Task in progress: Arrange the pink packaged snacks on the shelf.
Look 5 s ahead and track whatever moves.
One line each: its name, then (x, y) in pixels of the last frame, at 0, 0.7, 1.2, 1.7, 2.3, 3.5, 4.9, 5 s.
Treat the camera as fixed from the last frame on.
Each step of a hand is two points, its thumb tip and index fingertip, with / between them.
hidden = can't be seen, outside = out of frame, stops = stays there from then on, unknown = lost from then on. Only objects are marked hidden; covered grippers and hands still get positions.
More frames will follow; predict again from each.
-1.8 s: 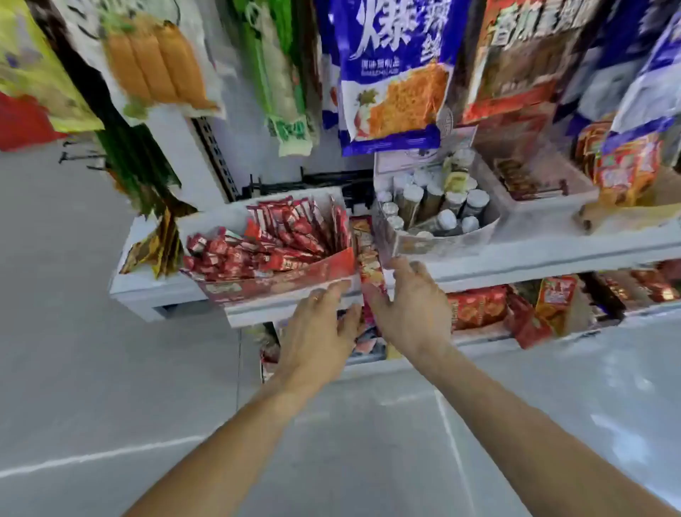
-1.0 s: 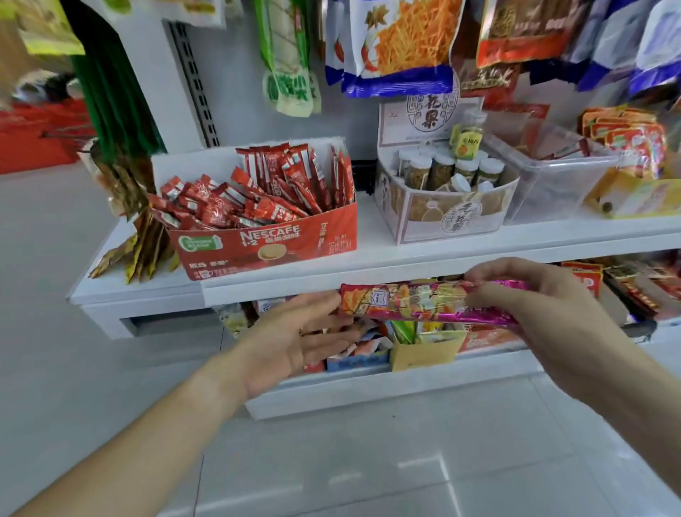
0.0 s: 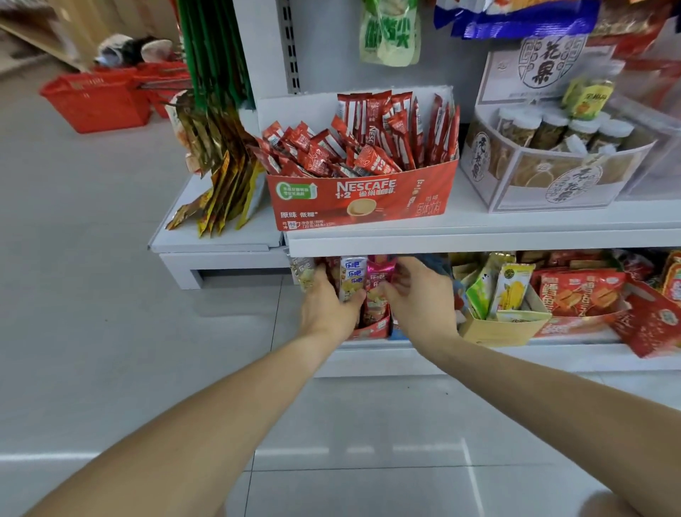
red display box of pink snacks: (356, 314) (356, 314) (346, 308) (339, 330) (363, 431) (423, 474) stops
long pink snack pack: (377, 290) (373, 290) (371, 289) (369, 322) (398, 461) (454, 495) stops
long white and yellow snack pack: (352, 279) (352, 279) (342, 291) (324, 325) (344, 462) (397, 514) (390, 507) (413, 497)
long pink snack pack: hidden hidden hidden hidden (348, 387) (384, 435) stops
left hand: (362, 288)/(337, 264) (349, 311)/(347, 300) (319, 329)/(311, 300) (318, 363)/(318, 326) (314, 492)/(336, 450) (383, 479)/(362, 387) (394, 434)/(390, 414) (392, 431)/(389, 411)
right hand: (381, 282)/(387, 266) (380, 289)/(399, 270) (381, 305)/(392, 308) (373, 342)/(392, 351) (388, 491)/(395, 449) (418, 515)/(419, 422) outside/(394, 498) (415, 506)/(408, 477)

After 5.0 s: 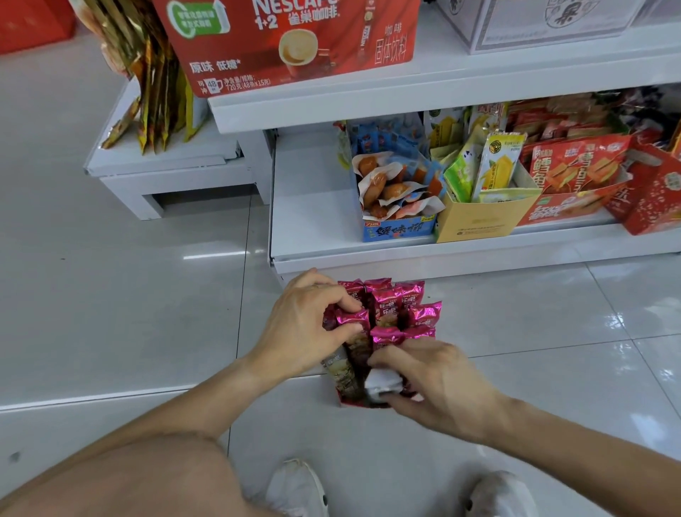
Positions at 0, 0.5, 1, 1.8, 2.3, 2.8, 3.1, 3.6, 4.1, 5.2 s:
long white and yellow snack pack: (383, 384) (397, 386) (398, 382) (396, 367) (443, 285) (389, 295) (453, 298) (474, 304) (431, 335) (456, 350)
long pink snack pack: (354, 330) (357, 324) (347, 292) (356, 329) (360, 333) (359, 329) (344, 268) (383, 359) (390, 367) hidden
left hand: (361, 325)/(357, 307) (363, 312)/(358, 298) (345, 268)/(340, 240) (369, 341)/(372, 305) (369, 334)/(369, 303) (367, 330)/(358, 302) (348, 261)/(328, 224) (391, 356)/(375, 333) (398, 383)/(362, 265) (338, 312)/(336, 280)
right hand: (387, 392)/(380, 367) (407, 397)/(395, 376) (408, 390)/(400, 365) (405, 371)/(395, 346) (391, 234)/(402, 227) (383, 308)/(385, 291) (388, 274)/(392, 258) (412, 258)/(419, 245) (423, 388)/(394, 280) (360, 370)/(357, 353)

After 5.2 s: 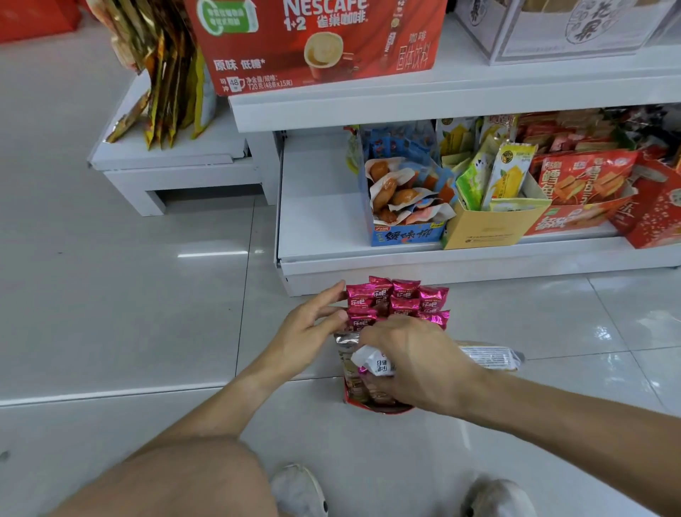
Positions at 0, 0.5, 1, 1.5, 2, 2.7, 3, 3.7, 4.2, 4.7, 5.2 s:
long white and yellow snack pack: (468, 357) (428, 346) (429, 345) (428, 344) (429, 333) (456, 311) (432, 324) (388, 389) (375, 367) (377, 374) (377, 374)
left hand: (348, 315)/(346, 283) (356, 318)/(357, 304) (376, 320)/(389, 288) (379, 344)/(371, 266) (392, 372)/(363, 267) (374, 381)/(367, 305) (373, 379)/(369, 319) (359, 374)/(365, 327) (358, 380)/(365, 320) (343, 287)/(352, 272) (379, 284)/(390, 275)
right hand: (371, 374)/(368, 357) (426, 371)/(426, 352) (427, 370)/(418, 347) (416, 361)/(413, 341) (407, 350)/(409, 328) (462, 257)/(442, 237) (430, 258)/(411, 256) (391, 386)/(384, 358) (384, 363)/(387, 359) (452, 327)/(468, 304) (415, 302)/(419, 283)

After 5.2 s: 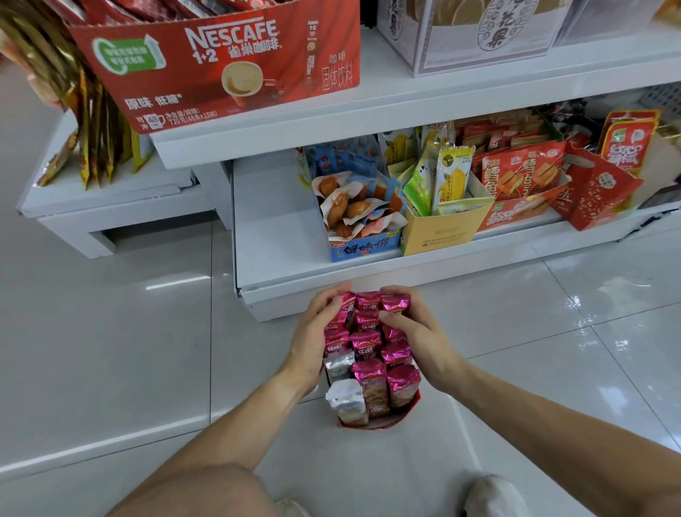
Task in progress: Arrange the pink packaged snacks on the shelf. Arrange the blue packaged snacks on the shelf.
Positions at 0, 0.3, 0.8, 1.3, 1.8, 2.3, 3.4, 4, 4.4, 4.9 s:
red display box of pink snacks: (371, 365) (371, 365) (367, 363) (337, 370) (245, 253) (237, 243) (250, 211) (256, 211) (263, 207) (263, 207)
long pink snack pack: (372, 386) (372, 386) (371, 386) (337, 397) (247, 280) (235, 240) (242, 196) (252, 195) stops
long white and yellow snack pack: (348, 401) (348, 401) (348, 402) (306, 418) (217, 293) (205, 240) (215, 195) (224, 197) stops
left hand: (342, 301)/(352, 290) (307, 296)/(328, 296) (364, 441)/(328, 348) (323, 456)/(302, 364) (240, 347)/(240, 276) (233, 304)/(228, 241) (241, 202)/(218, 177) (252, 210)/(211, 191) (302, 241)/(294, 235) (330, 233)/(332, 246)
right hand: (380, 314)/(382, 295) (406, 293)/(394, 295) (405, 420)/(396, 333) (381, 418)/(369, 336) (306, 306)/(289, 243) (287, 271)/(271, 225) (278, 235)/(298, 191) (280, 189)/(309, 165) (384, 252)/(387, 258) (385, 229)/(384, 242)

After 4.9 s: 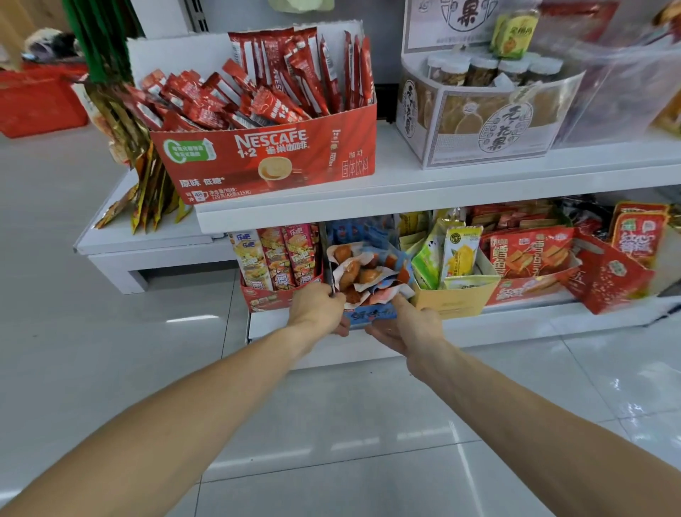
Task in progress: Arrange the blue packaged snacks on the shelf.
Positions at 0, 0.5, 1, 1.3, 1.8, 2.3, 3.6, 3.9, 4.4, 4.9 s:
blue box of small snack packets: (368, 277) (375, 333) (387, 448) (383, 440) stops
left hand: (340, 296)/(341, 308) (339, 376)/(335, 404) (359, 492)/(346, 498) outside/(378, 435) (366, 447)/(357, 410) (372, 487)/(368, 436) (364, 445)/(362, 423) (361, 456)/(364, 417) (349, 465)/(352, 425) (355, 492)/(363, 487)
right hand: (392, 297)/(391, 310) (403, 388)/(393, 371) (414, 508)/(413, 464) (403, 498)/(407, 453) (393, 478)/(407, 447) (402, 473)/(403, 454) (405, 461)/(408, 446) (379, 472)/(373, 460) (403, 473)/(399, 462) (417, 505)/(410, 495)

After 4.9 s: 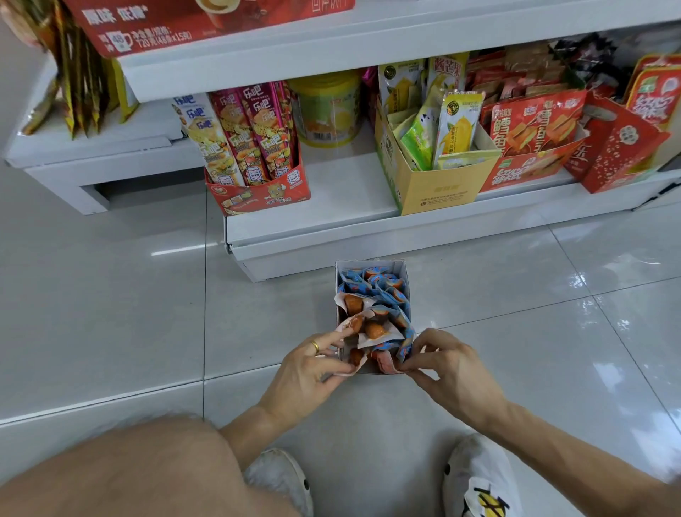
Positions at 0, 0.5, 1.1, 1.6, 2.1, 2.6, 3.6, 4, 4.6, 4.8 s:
small blue snack packet: hidden hidden (391, 316) (388, 299) (383, 305) hidden hidden hidden hidden hidden
left hand: (349, 372)/(357, 368) (347, 356)/(348, 350) (365, 362)/(336, 343) (355, 306)/(353, 278) (346, 311)/(353, 306) (372, 339)/(359, 309) (383, 332)/(374, 307) (378, 324)/(373, 316) (367, 326)/(377, 318) (374, 356)/(354, 298)
right hand: (407, 377)/(401, 370) (397, 344)/(398, 320) (388, 323)/(389, 315) (401, 296)/(402, 293) (395, 299)/(400, 301) (417, 317)/(425, 305) (402, 315)/(401, 309) (389, 325)/(403, 316) (417, 332)/(407, 326) (387, 336)/(386, 316)

